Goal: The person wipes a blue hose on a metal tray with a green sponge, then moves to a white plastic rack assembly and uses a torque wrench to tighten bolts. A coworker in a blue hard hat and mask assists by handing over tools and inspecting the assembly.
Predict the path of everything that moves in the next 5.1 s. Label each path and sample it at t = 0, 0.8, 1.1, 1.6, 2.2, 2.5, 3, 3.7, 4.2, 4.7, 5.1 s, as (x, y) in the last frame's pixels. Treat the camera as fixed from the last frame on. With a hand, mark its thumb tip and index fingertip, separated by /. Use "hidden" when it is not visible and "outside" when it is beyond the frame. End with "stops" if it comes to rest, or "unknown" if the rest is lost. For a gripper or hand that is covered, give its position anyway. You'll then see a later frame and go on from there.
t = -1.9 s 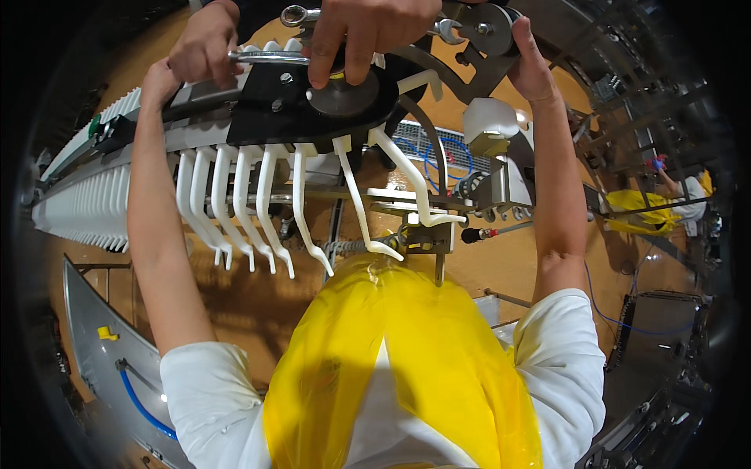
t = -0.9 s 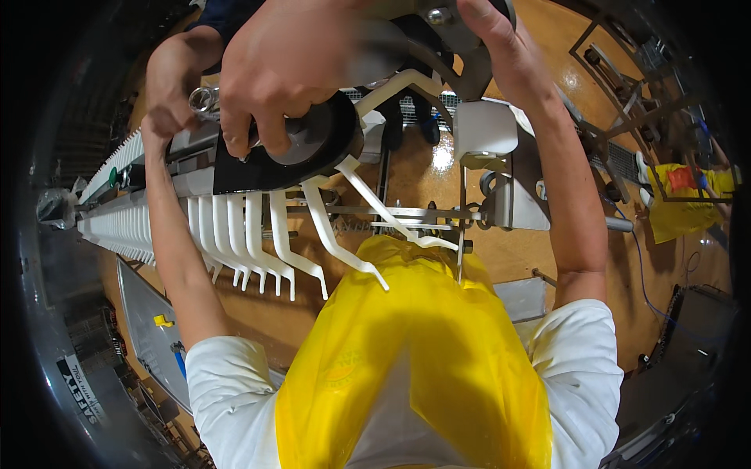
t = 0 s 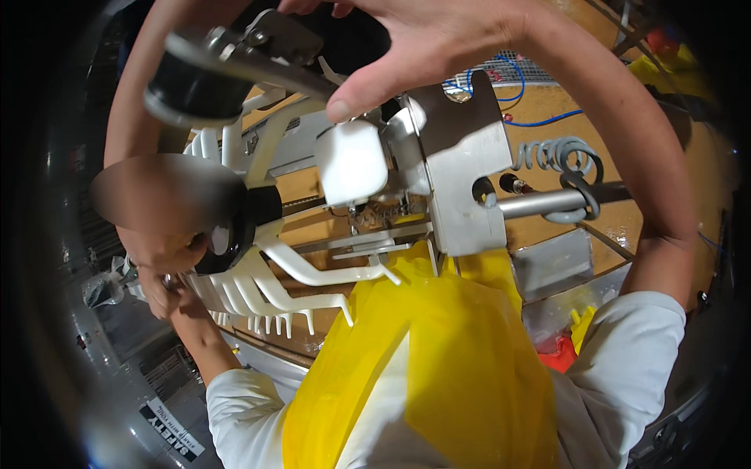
green sponge: hidden hidden hidden hidden hidden hidden (160, 334) (489, 277) (525, 175) (516, 147) (510, 138)
left hand: (127, 228)/(132, 223) (115, 275)/(118, 268) (114, 278)/(117, 271) (117, 271)/(119, 264) (126, 240)/(127, 232) (131, 222)/(132, 215) (134, 325)/(138, 317) (487, 275)/(481, 251) (524, 152)/(514, 148) (516, 130)/(503, 129) (516, 131)/(501, 128)
right hand: (301, 81)/(284, 52) (287, 139)/(248, 106) (306, 115)/(265, 85) (319, 129)/(273, 93) (368, 85)/(325, 38) (357, 72)/(320, 15) (289, 96)/(242, 43) (332, 100)/(239, 56) (445, 8)/(431, 19) (423, 39)/(406, 47) (337, 66)/(268, 77)

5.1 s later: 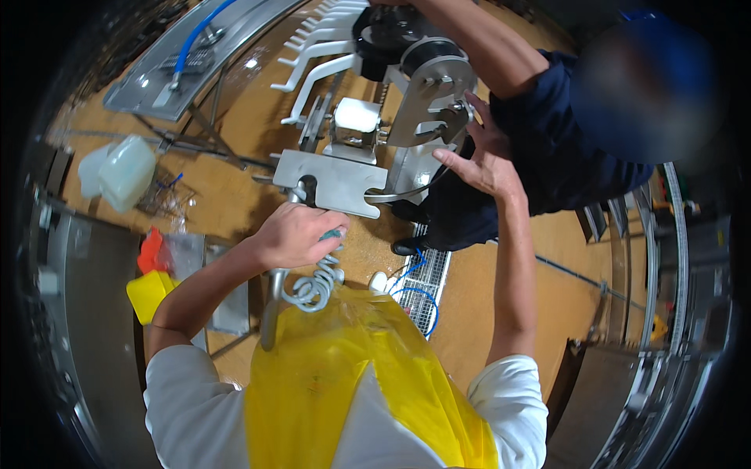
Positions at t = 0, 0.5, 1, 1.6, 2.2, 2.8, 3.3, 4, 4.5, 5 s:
green sponge: (331, 234) (278, 293) (263, 290) (244, 289) hidden hidden hidden (337, 11) hidden hidden
left hand: (334, 242)/(340, 232) (288, 287)/(269, 268) (272, 290)/(252, 267) (269, 269)/(253, 258) (417, 266)/(412, 259) (435, 272)/(437, 265) (406, 261)/(407, 254) (362, 23)/(352, 16) (344, 21)/(341, 17) (361, 35)/(351, 28)
right hand: (438, 154)/(461, 113) (420, 138)/(424, 123) (426, 115)/(430, 113) (461, 135)/(470, 113) (450, 114)/(449, 113) (448, 114)/(448, 113) (421, 152)/(428, 158) (407, 159)/(417, 159) stops

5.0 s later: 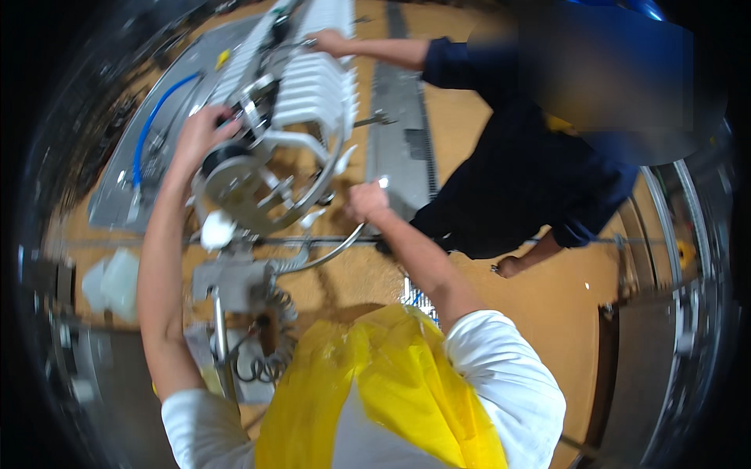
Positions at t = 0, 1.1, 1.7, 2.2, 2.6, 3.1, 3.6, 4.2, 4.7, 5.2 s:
green sponge: hidden hidden hidden (182, 229) (218, 127) hidden hidden hidden hidden hidden
left hand: (236, 125)/(228, 120) (185, 213)/(187, 221) (170, 216)/(165, 213) (180, 215)/(176, 214) (226, 123)/(217, 121) (239, 123)/(234, 116) (257, 208)/(253, 185) (240, 116)/(234, 112) (213, 133)/(208, 129) (196, 167)/(189, 163)
right hand: (347, 209)/(357, 205) (357, 210)/(361, 205) (354, 207)/(359, 202) (359, 206)/(362, 202) (359, 208)/(366, 203) (361, 209)/(366, 196) (368, 212)/(367, 194) (356, 212)/(361, 209) (346, 221)/(359, 217) (344, 219)/(355, 214)

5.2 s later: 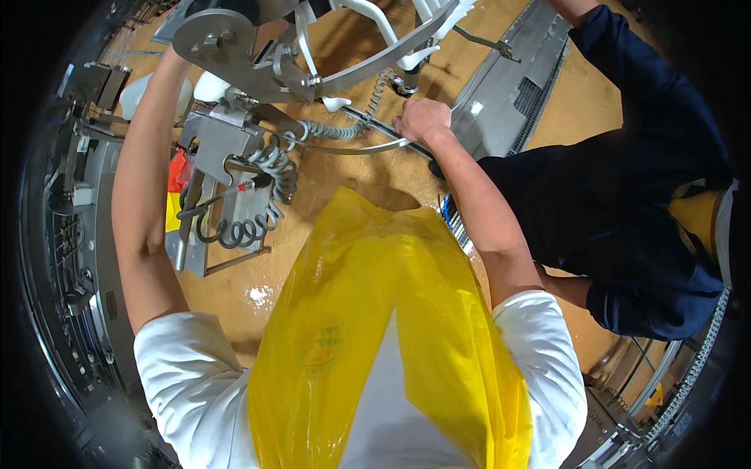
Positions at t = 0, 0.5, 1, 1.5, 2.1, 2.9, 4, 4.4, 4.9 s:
green sponge: hidden (156, 171) hidden hidden (151, 174) hidden (376, 224) (361, 211) (344, 223)
gray coiled cable with black connector: (261, 181) (261, 181) (261, 181) (261, 181) (119, 116) (459, 88) (495, 188) (476, 171) (458, 201)
left hand: (245, 8)/(243, 3) (170, 153)/(173, 151) (194, 172)/(199, 174) (211, 190)/(221, 175) (133, 160)/(132, 153) (362, 202)/(345, 168) (405, 223)/(405, 212) (385, 211)/(383, 201) (367, 226)/(370, 212)
right hand: (397, 120)/(413, 121) (394, 119)/(410, 119) (394, 121)/(410, 119) (396, 119)/(410, 115) (394, 124)/(403, 121) (464, 150)/(479, 127) (394, 122)/(419, 133) (402, 132)/(420, 133) (414, 139)/(424, 134)

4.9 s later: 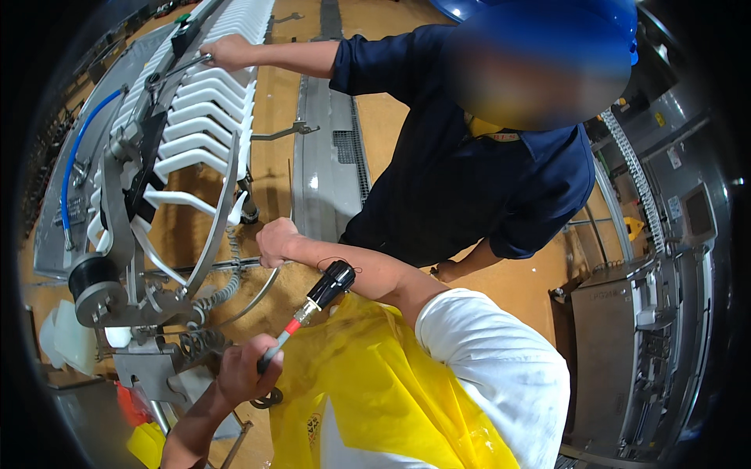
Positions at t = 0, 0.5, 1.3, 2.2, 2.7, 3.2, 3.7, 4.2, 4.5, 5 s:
green sponge: (263, 365) (274, 374) (270, 368) (251, 377) (273, 363) (266, 354) (269, 355) (269, 357) (268, 356) (258, 366)
gray coiled cable with black connector: (330, 286) (349, 282) (335, 249) (308, 254) (279, 245) (491, 89) (405, 136) (383, 156) (378, 163) (283, 340)
left hand: (280, 355)/(273, 345) (292, 365)/(282, 349) (289, 357)/(273, 339) (267, 360)/(252, 349) (261, 354)/(249, 334) (281, 347)/(274, 328) (285, 350)/(280, 335) (284, 352)/(282, 339) (284, 351)/(280, 339) (287, 383)/(250, 311)
right hand: (272, 263)/(276, 253) (272, 262)/(279, 252) (271, 254)/(279, 244) (270, 255)/(281, 252) (277, 292)/(254, 310) (489, 123)/(444, 133) (414, 169)/(385, 193) (399, 189)/(369, 218) (396, 197)/(365, 224) (311, 350)/(319, 337)

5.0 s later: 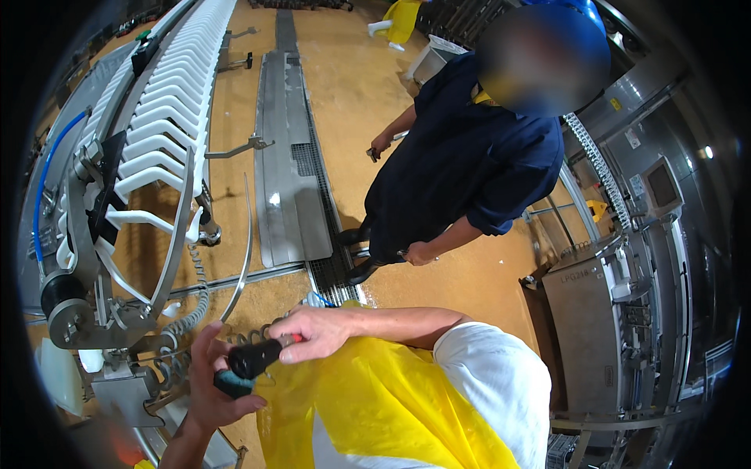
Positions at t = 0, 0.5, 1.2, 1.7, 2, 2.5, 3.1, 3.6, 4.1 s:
green sponge: (232, 382) (226, 383) (231, 379) (241, 378) (232, 369) (232, 367) (233, 374) (243, 389) (241, 389)
gray coiled cable with black connector: (255, 356) (250, 357) (317, 164) (371, 136) (284, 236) (252, 344) (257, 353) (261, 370) (259, 371)
left hand: (264, 397)/(217, 327) (258, 380)/(227, 342) (252, 370)/(240, 345) (266, 372)/(259, 354) (253, 363)/(234, 324) (254, 365)/(236, 334) (262, 375)/(240, 344) (272, 386)/(255, 359) (271, 382)/(251, 362)
right hand: (284, 361)/(290, 348) (278, 359)/(286, 343) (319, 197)/(326, 214) (377, 150)/(363, 180) (299, 253)/(310, 277) (275, 353)/(288, 350) (281, 358)/(291, 345) (284, 379)/(285, 365) (278, 382)/(280, 370)

